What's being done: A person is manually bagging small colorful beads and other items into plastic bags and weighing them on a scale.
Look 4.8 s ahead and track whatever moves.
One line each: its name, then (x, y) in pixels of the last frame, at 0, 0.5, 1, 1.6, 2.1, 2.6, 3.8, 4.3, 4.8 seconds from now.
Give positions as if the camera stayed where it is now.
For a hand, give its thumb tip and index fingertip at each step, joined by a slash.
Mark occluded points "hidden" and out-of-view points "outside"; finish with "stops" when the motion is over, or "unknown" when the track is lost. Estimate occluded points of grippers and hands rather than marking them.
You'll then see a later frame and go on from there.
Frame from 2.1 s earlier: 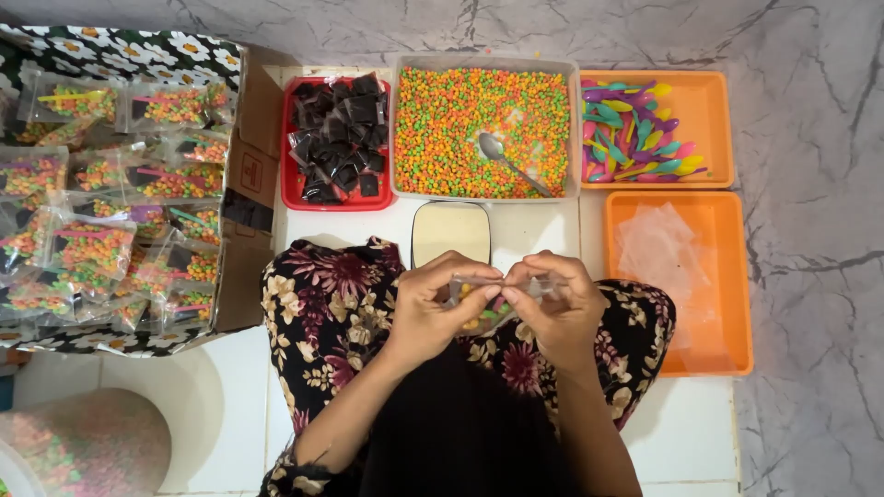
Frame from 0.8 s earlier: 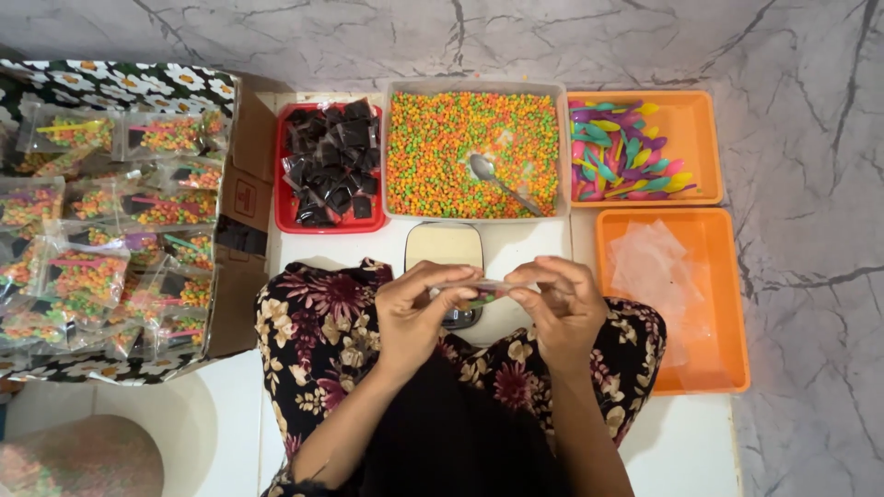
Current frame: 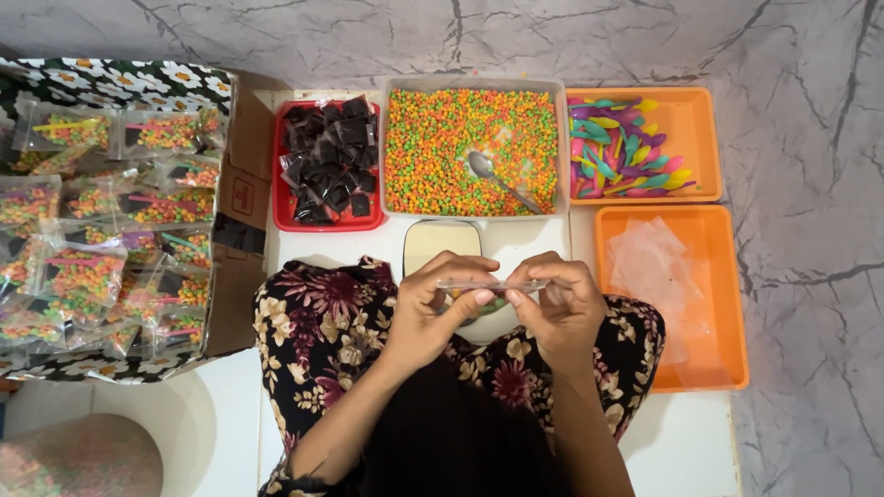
clear bag of colorful beads: (486, 295) (487, 301) (457, 285) (163, 267) (116, 158) (110, 150) stops
clear plastic zip bag: hidden hidden hidden hidden hidden hidden hidden (692, 266) (582, 313)
left hand: (494, 294)/(496, 280) (496, 301)/(494, 291) (429, 274)/(433, 259) (89, 290)/(103, 301) (59, 156)/(52, 171) (261, 220)/(234, 203) (431, 291)/(434, 277) (551, 297)/(562, 282) (591, 319)/(598, 249)
right hand: (506, 289)/(530, 276) (501, 298)/(529, 286) (498, 271)/(523, 248) (526, 253)/(530, 250) (552, 243)/(554, 265) (530, 259)/(534, 252) (632, 286)/(667, 270) (723, 255)/(724, 255) (589, 292)/(585, 277)

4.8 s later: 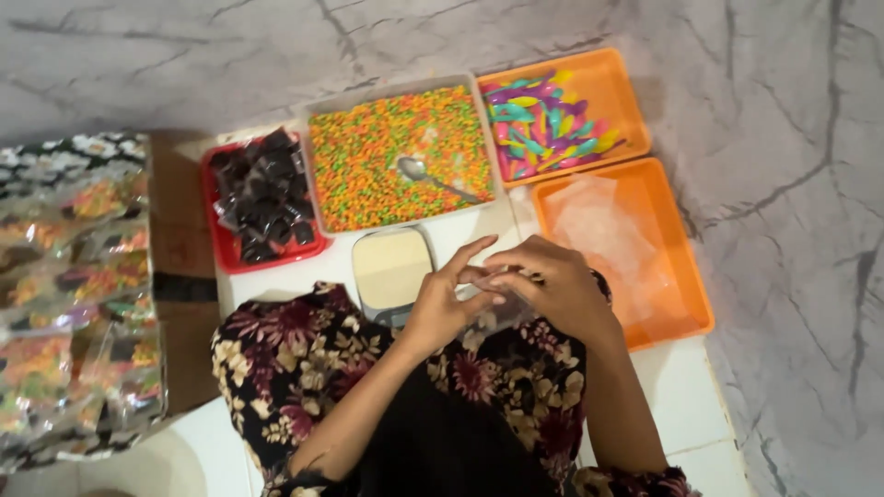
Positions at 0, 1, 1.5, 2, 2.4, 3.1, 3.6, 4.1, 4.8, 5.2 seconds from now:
clear plastic zip bag: (495, 301) (451, 274) (435, 277) (444, 228) (463, 194) (464, 208) (402, 269) (388, 297) (315, 242) (317, 234)
small teal plastic spoon: hidden hidden hidden hidden hidden (537, 165) (405, 253) (363, 249) (319, 245) (321, 236)
metal spoon: (434, 179) (434, 179) (434, 179) (434, 179) (434, 179) (434, 179) (434, 179) (434, 179) (437, 187) (400, 165)
left hand: (508, 304)/(498, 235) (418, 323)/(441, 278) (454, 308)/(458, 256) (467, 248)/(453, 211) (487, 216)/(470, 178) (482, 227)/(475, 184) (428, 296)/(419, 233) (405, 319)/(405, 273) (346, 252)/(316, 220) (348, 239)/(318, 212)
right hand: (495, 279)/(487, 266) (460, 290)/(471, 298) (449, 298)/(462, 300) (525, 179)/(524, 168) (514, 147)/(512, 140) (542, 167)/(594, 123) (412, 251)/(408, 244) (398, 303)/(393, 302) (469, 203)/(467, 204) (430, 156)/(423, 155)

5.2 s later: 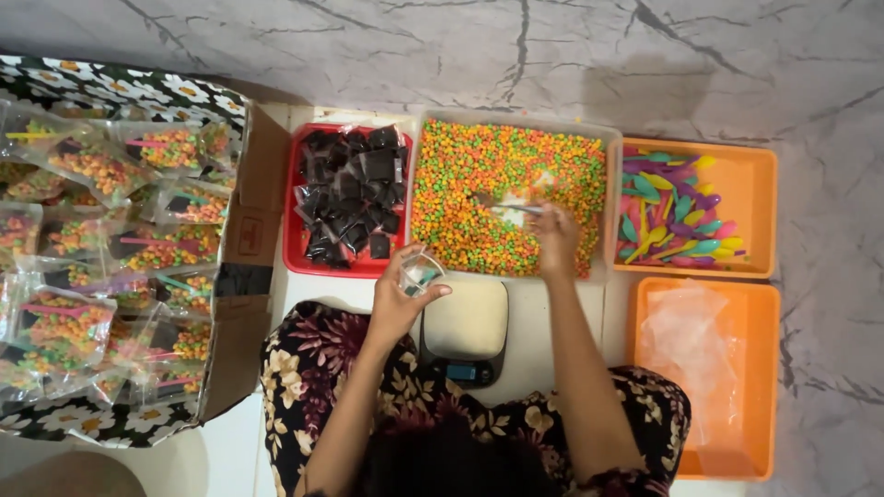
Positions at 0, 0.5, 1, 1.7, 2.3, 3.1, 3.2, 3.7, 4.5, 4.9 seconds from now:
clear plastic zip bag: (418, 273) (456, 253) (502, 224) (445, 250) (496, 223) (427, 237) (436, 239) (503, 223) (460, 232) (468, 228)
small teal plastic spoon: (421, 277) (456, 256) (454, 255) (451, 254) (447, 251) (442, 247) (442, 246) (447, 251) (457, 259) hidden
metal spoon: (511, 206) (540, 207) (557, 206) (502, 240) (530, 215) (502, 240) (514, 231) (539, 216) (546, 248) (551, 229)
left hand: (453, 292)/(424, 247) (489, 281)/(458, 222) (520, 247)/(496, 190) (480, 273)/(441, 215) (514, 247)/(490, 191) (458, 268)/(427, 199) (465, 271)/(435, 204) (525, 247)/(505, 187) (457, 220)/(452, 181) (482, 250)/(466, 203)
right hand: (547, 206)/(538, 201) (595, 186)/(594, 176) (618, 210)/(622, 184) (543, 224)/(541, 221) (578, 216)/(578, 191) (542, 229)/(536, 221) (568, 220)/(561, 210) (570, 211)/(568, 189) (587, 243)/(585, 232) (618, 217)/(614, 210)

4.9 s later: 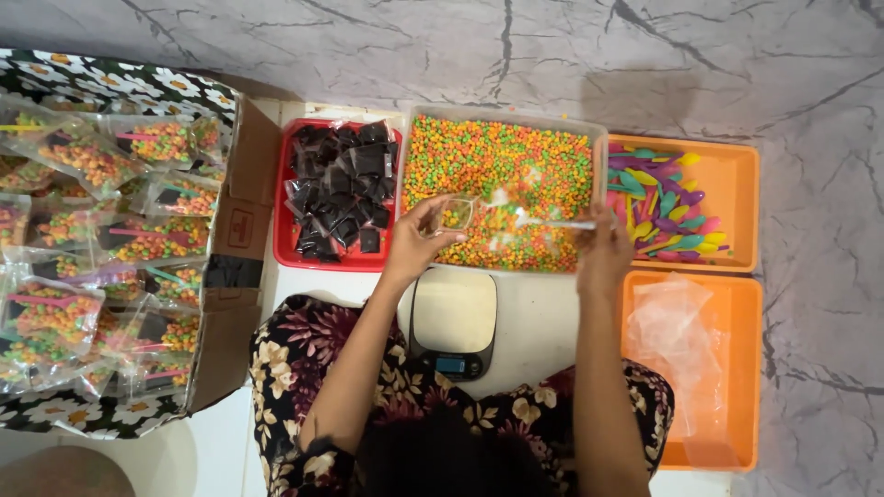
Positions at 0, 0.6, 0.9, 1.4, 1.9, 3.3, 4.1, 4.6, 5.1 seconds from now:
clear plastic zip bag: (454, 217) (474, 208) (474, 247) (459, 333) (473, 331) (453, 327) (447, 318) (368, 243) (357, 203)
small teal plastic spoon: hidden hidden hidden hidden (471, 331) (447, 326) (443, 318) hidden hidden
metal spoon: (539, 222) (568, 187) (535, 235) (523, 230) stops
left hand: (470, 240)/(454, 195) (482, 223)/(456, 189) (474, 250)/(466, 214) (448, 299)/(464, 280) (383, 330)/(378, 307) (392, 337)/(392, 316) (403, 328)/(403, 306) (346, 212)/(345, 195) (385, 165)/(387, 151)
right hand: (603, 209)/(600, 203) (632, 210)/(643, 190) (573, 254)/(596, 233) (491, 315)/(482, 299) (517, 322)/(517, 316) (513, 318)/(519, 303) (488, 322)/(495, 314) (417, 258)/(419, 252) (400, 219)/(399, 214)

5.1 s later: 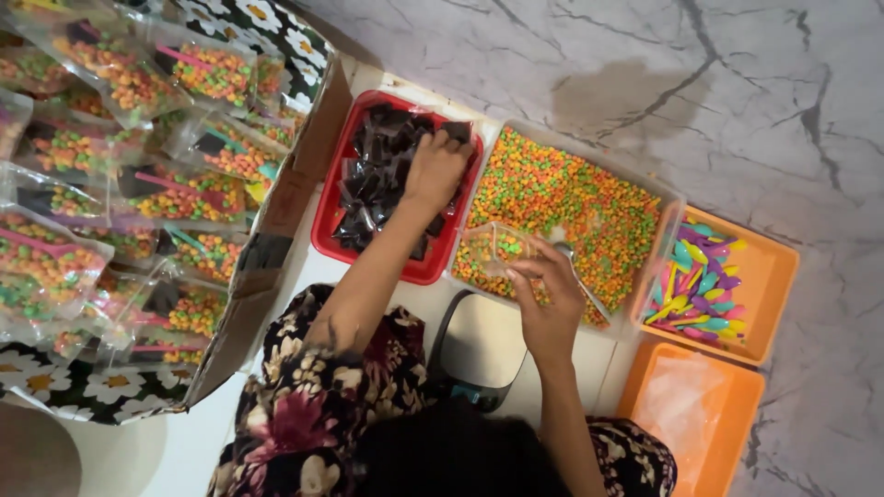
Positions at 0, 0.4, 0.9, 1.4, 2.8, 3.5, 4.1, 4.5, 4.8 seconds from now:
clear plastic zip bag: (497, 251) (526, 312) outside outside outside outside outside outside outside
small dark sachet: (456, 134) (502, 246) outside outside outside outside outside outside (480, 472)
left hand: (458, 169)/(467, 156) (493, 269)/(496, 262) outside outside outside outside outside outside (479, 462)/(478, 448)
right hand: (511, 265)/(513, 260) (520, 319)/(531, 317) (589, 478)/(611, 492) outside outside outside outside outside (599, 391)/(611, 383)

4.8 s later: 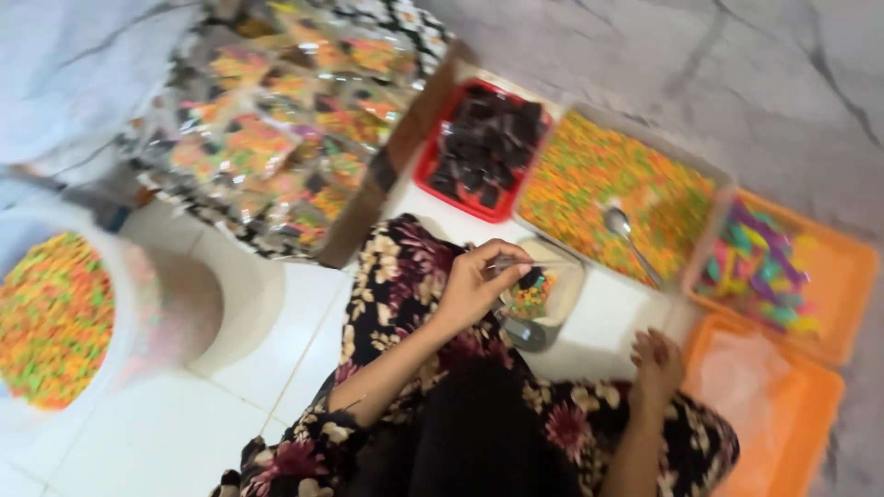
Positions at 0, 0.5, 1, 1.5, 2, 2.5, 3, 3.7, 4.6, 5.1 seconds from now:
clear plastic zip bag: (533, 289) (333, 191) (244, 76) (217, 65) hidden hidden hidden hidden hidden hidden
clear plastic zip bag: hidden hidden hidden hidden hidden hidden (723, 372) (694, 373) (670, 382) (659, 370)
small dark sachet: (528, 277) (317, 185) hidden hidden hidden hidden hidden hidden hidden hidden
left hand: (528, 268)/(528, 259) (300, 181)/(301, 178) (231, 75)/(170, 68) (315, 127)/(302, 113) (474, 267)/(475, 246) (484, 271)/(477, 256) (504, 285)/(500, 275) (661, 353)/(691, 341) (661, 383)/(671, 338) (645, 393)/(682, 342)
right hand: (645, 331)/(659, 327) (623, 318)/(625, 322) (631, 324)/(637, 330) (626, 322)/(627, 320) (632, 328)/(638, 323) (791, 401)/(789, 395) (720, 366)/(735, 375) (730, 391)/(737, 391) (698, 395)/(717, 386) (663, 378)/(680, 390)

